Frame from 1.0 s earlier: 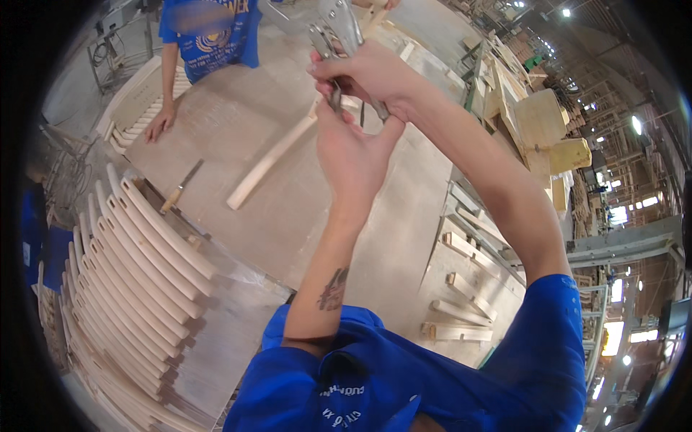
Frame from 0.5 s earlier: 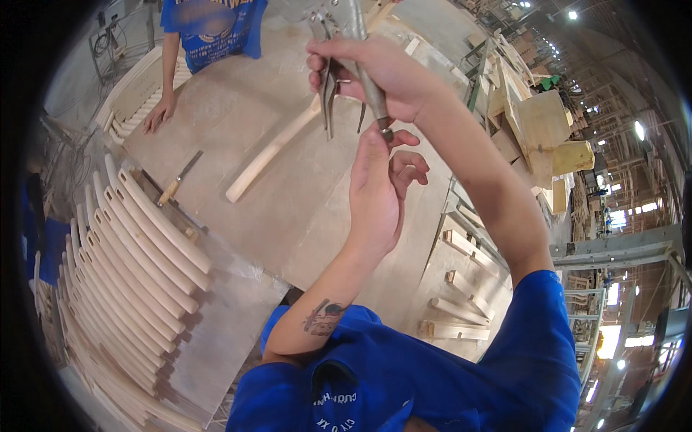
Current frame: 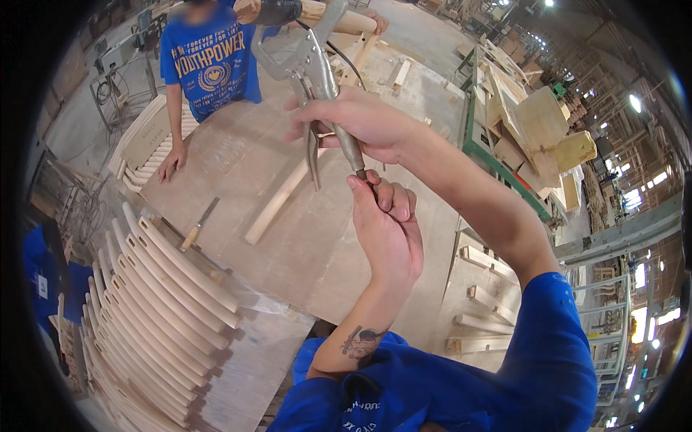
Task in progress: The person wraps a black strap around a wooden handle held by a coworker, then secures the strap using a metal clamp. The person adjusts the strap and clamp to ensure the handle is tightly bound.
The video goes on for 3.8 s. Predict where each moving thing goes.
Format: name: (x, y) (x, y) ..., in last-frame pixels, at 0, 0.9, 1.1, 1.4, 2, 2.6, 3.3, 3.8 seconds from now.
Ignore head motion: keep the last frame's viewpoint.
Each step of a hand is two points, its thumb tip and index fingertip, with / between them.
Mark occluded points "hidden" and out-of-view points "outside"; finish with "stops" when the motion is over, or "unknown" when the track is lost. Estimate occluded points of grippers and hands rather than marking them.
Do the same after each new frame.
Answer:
metal locking C-clamp pliers: (317, 76) (297, 82) (277, 109) (290, 118) (395, 144) (419, 163) (404, 183) (395, 241)
left hand: (356, 176)/(376, 179) (303, 189)/(329, 194) (300, 195)/(325, 203) (299, 208)/(323, 224) (278, 244)/(280, 240) (345, 247)/(340, 272) (395, 295)/(371, 316) (395, 323)/(386, 332)
right hand: (296, 113)/(288, 113) (277, 139)/(261, 110) (271, 162)/(252, 124) (272, 180)/(251, 129) (346, 174)/(353, 109) (390, 207)/(382, 144) (400, 243)/(373, 183) (358, 299)/(344, 270)

